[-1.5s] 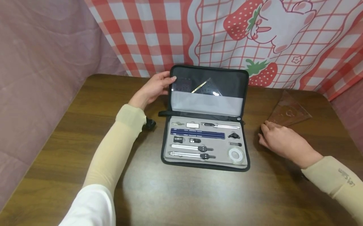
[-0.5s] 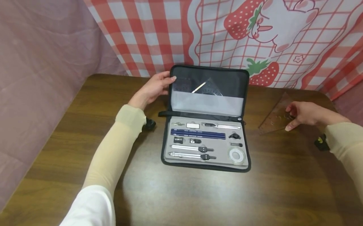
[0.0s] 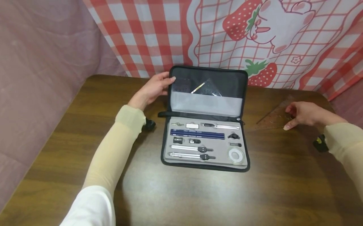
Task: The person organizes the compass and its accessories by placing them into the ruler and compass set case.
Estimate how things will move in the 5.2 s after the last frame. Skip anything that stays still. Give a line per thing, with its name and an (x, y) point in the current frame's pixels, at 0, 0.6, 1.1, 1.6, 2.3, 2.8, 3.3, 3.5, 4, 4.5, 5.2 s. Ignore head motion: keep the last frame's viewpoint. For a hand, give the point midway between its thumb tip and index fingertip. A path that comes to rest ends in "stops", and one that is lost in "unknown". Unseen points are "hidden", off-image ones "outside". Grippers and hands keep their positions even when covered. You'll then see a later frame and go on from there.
clear plastic triangle ruler: (280, 117) (277, 120) (276, 121) (281, 120) (302, 114) (300, 94) (254, 79) (231, 83) (222, 83) (223, 86) (223, 87)
right hand: (287, 119) (285, 120) (288, 123) (291, 123) (322, 108) (335, 92) (274, 77) (261, 76) (243, 79) (245, 78) (246, 82)

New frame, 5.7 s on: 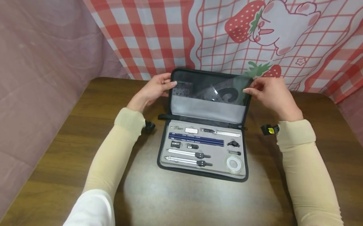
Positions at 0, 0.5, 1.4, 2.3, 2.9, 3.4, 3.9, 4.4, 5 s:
black zippered compass set case: (205, 126) (206, 126) (207, 126) (203, 129) (204, 130) (206, 123) (206, 126) (206, 137) (206, 140)
clear plastic triangle ruler: (226, 92) (229, 92) (233, 95) (233, 103) (234, 104) hidden hidden hidden hidden
left hand: (181, 81) (181, 82) (183, 83) (182, 84) (183, 84) (183, 83) (185, 90) (186, 109) (187, 147)
right hand: (250, 91) (261, 72) (260, 78) (254, 94) (249, 96) (250, 89) (248, 99) (248, 119) (239, 153)

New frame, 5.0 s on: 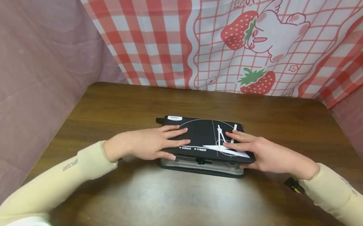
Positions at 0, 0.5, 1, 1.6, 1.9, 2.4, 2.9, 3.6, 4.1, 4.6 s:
left hand: (185, 150) (185, 155) (184, 156) (183, 160) (183, 159) (188, 159) (195, 159) (197, 158) stops
right hand: (236, 156) (238, 160) (241, 162) (242, 170) (242, 167) (249, 129) (243, 124) (245, 127) (251, 132) (249, 145)

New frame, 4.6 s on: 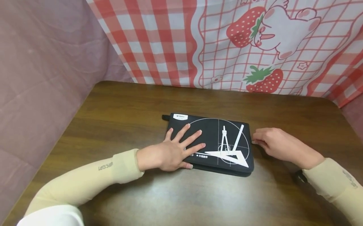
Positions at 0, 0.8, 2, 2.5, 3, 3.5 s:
left hand: (203, 156) (203, 156) (203, 156) (203, 156) (202, 157) (206, 166)
right hand: (255, 144) (258, 169) (232, 178) (212, 174) (213, 176) (219, 162)

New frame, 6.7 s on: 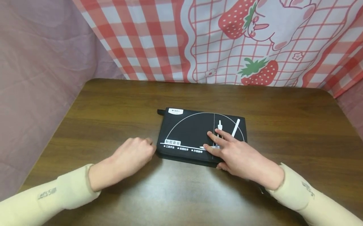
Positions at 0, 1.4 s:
left hand: (152, 150) (163, 116)

